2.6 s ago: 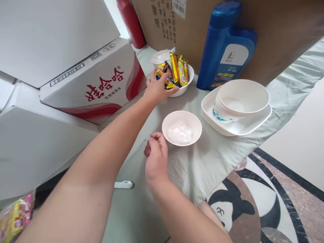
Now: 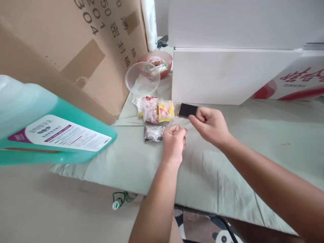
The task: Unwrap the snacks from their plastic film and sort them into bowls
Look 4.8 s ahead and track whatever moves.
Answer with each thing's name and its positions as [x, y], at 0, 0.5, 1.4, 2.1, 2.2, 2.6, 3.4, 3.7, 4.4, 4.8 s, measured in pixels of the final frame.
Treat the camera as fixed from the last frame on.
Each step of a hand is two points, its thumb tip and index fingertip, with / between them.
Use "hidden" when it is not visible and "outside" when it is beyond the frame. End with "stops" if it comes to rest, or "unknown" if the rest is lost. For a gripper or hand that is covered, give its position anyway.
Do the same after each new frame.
clear plastic bowl: [143, 80] [147, 78] [263, 125] [267, 116] [267, 116] [267, 116] [259, 116] [254, 121] [248, 118] [248, 118]
white paper bowl with blue print: outside outside outside outside outside outside outside outside [310, 130] [295, 126]
left hand: [189, 129]/[173, 137] [185, 136]/[170, 140] [214, 152]/[205, 150] [218, 150]/[206, 150] [219, 150]/[207, 150] [220, 149]/[209, 149] [223, 149]/[213, 150] [223, 149]/[213, 150] [223, 151]/[214, 152] [222, 154]/[212, 155]
right hand: [192, 118]/[207, 123] [158, 97]/[152, 97] [286, 151]/[279, 147] outside [318, 158]/outside [294, 146]/[292, 138] [283, 139]/[274, 132] [284, 139]/[277, 131] [272, 139]/[272, 130] [276, 136]/[285, 124]

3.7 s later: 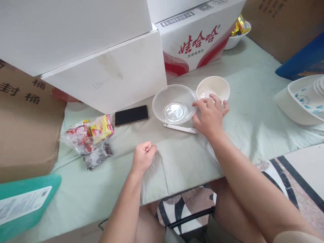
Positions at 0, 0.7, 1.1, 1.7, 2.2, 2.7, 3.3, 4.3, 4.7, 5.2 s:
clear plastic bowl: [175, 105] [168, 105] stops
white paper bowl with blue print: [213, 92] [209, 96] [202, 96] stops
white utility knife: [180, 128] [180, 128] [180, 128] [180, 128] [180, 128] [180, 128] [180, 128] [156, 147] [155, 149] [153, 154]
clear plastic film: [98, 156] [98, 156] [98, 156] [98, 156] [98, 156] [102, 155] [150, 152] [144, 147] [143, 147] [133, 145]
brown snack packets: [98, 156] [98, 156] [98, 156] [98, 156] [98, 156] [102, 156] [149, 153] [143, 148] [142, 148] [132, 147]
left hand: [154, 146]/[144, 153] [155, 147]/[145, 154] [153, 152]/[143, 158] [153, 151]/[143, 157] [102, 159]/[86, 162] [98, 166]/[95, 171] [144, 162]/[136, 151] [139, 150]/[135, 149] [138, 152]/[135, 149] [122, 149]/[121, 149]
right hand: [197, 112]/[191, 107] [187, 117]/[186, 109] [188, 113]/[189, 100] [201, 112]/[204, 101] [162, 147]/[157, 148] [154, 154]/[149, 157] [148, 159]/[151, 146] [158, 153]/[158, 153] [156, 156]/[161, 163] [156, 160]/[162, 168]

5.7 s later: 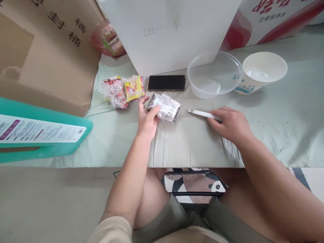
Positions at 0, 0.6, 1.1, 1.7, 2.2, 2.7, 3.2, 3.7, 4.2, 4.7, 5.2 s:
white utility knife: [206, 115] [218, 111] stops
clear plastic film: [164, 107] [186, 129] [182, 130] [178, 123] [184, 117] [192, 122] [193, 120] [182, 120] [182, 123] [185, 125] [189, 127]
brown snack packets: [164, 107] [184, 127] [181, 127] [180, 125] [182, 117] [190, 123] [192, 125] [190, 123] [188, 125] [188, 129] [215, 108]
left hand: [160, 104]/[150, 98] [182, 125]/[180, 113] [178, 132]/[180, 124] [157, 106]/[155, 108] [154, 102]/[154, 102] [169, 113]/[162, 113] [161, 110]/[155, 96] [160, 109]/[155, 102] [168, 109]/[164, 117] [164, 109]/[160, 112] [159, 104]/[157, 110]
right hand: [211, 118]/[207, 117] [198, 136]/[190, 129] [193, 143]/[187, 145] [198, 136]/[193, 138] [216, 117]/[214, 114] [226, 104]/[228, 108] [227, 105]/[227, 103] [199, 141]/[198, 145] [196, 129]/[191, 121] [195, 140]/[188, 124] [219, 114]/[215, 101]

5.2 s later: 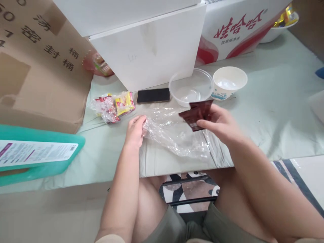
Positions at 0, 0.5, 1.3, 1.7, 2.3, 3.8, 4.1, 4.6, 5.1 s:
clear plastic film: [176, 134] [180, 140] [179, 141] [184, 142] [189, 144] [199, 158] [200, 159] [201, 152] [202, 149]
brown snack packets: [196, 115] [190, 90] stops
left hand: [147, 116]/[145, 122] [151, 118]/[148, 125] [151, 122]/[147, 113] [156, 135]/[165, 124] [166, 146]/[175, 133] [161, 160]/[150, 148] [177, 163]/[170, 146] [173, 144]/[168, 138] [173, 144]/[168, 142]
right hand: [196, 121]/[192, 110] [205, 94]/[215, 76] [196, 118]/[192, 118] [193, 118]/[190, 113] [193, 154]/[193, 158] [239, 147]/[237, 138] [233, 146]/[233, 147] [231, 140]/[231, 142] [233, 138]/[230, 141]

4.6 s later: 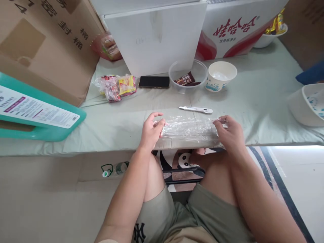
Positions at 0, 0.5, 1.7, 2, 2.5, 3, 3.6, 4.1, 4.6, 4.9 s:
clear plastic film: [189, 129] [191, 126] [186, 127] [188, 132] [185, 129] [185, 132] [189, 135] [188, 135] [183, 134] [185, 139]
left hand: [166, 118]/[162, 116] [166, 119]/[162, 118] [158, 116]/[161, 125] [166, 120]/[166, 126] [158, 116]/[162, 114] [157, 117]/[172, 124] [168, 148]/[171, 125] [169, 139]/[166, 126] [156, 121]/[158, 125] [155, 126]/[154, 137]
right hand: [215, 121]/[215, 124] [217, 119]/[215, 123] [217, 113]/[210, 121] [213, 112]/[207, 123] [213, 113]/[208, 120] [208, 116]/[205, 124] [211, 119]/[209, 123] [211, 115]/[208, 123] [212, 115]/[209, 121] [217, 116]/[216, 123]

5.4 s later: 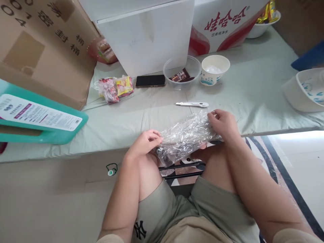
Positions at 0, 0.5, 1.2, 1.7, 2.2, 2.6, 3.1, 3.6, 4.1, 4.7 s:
clear plastic film: [186, 137] [186, 135] [179, 134] [179, 117] [176, 117] [172, 115] [176, 111] [176, 117] [176, 96] [175, 104]
left hand: [164, 139]/[161, 145] [166, 134]/[166, 137] [163, 122]/[158, 119] [172, 109]/[171, 109] [165, 102]/[165, 105] [162, 100]/[162, 99] [164, 103]/[164, 97] [174, 108]/[173, 93] [165, 100]/[169, 99] [167, 100]/[169, 100]
right hand: [208, 114]/[210, 119] [206, 119]/[207, 107] [177, 129]/[171, 112] [180, 102]/[184, 104] [180, 103]/[180, 97] [181, 99]/[184, 100] [187, 102]/[185, 100] [177, 107]/[178, 106] [182, 96]/[183, 92] [179, 97]/[179, 100]

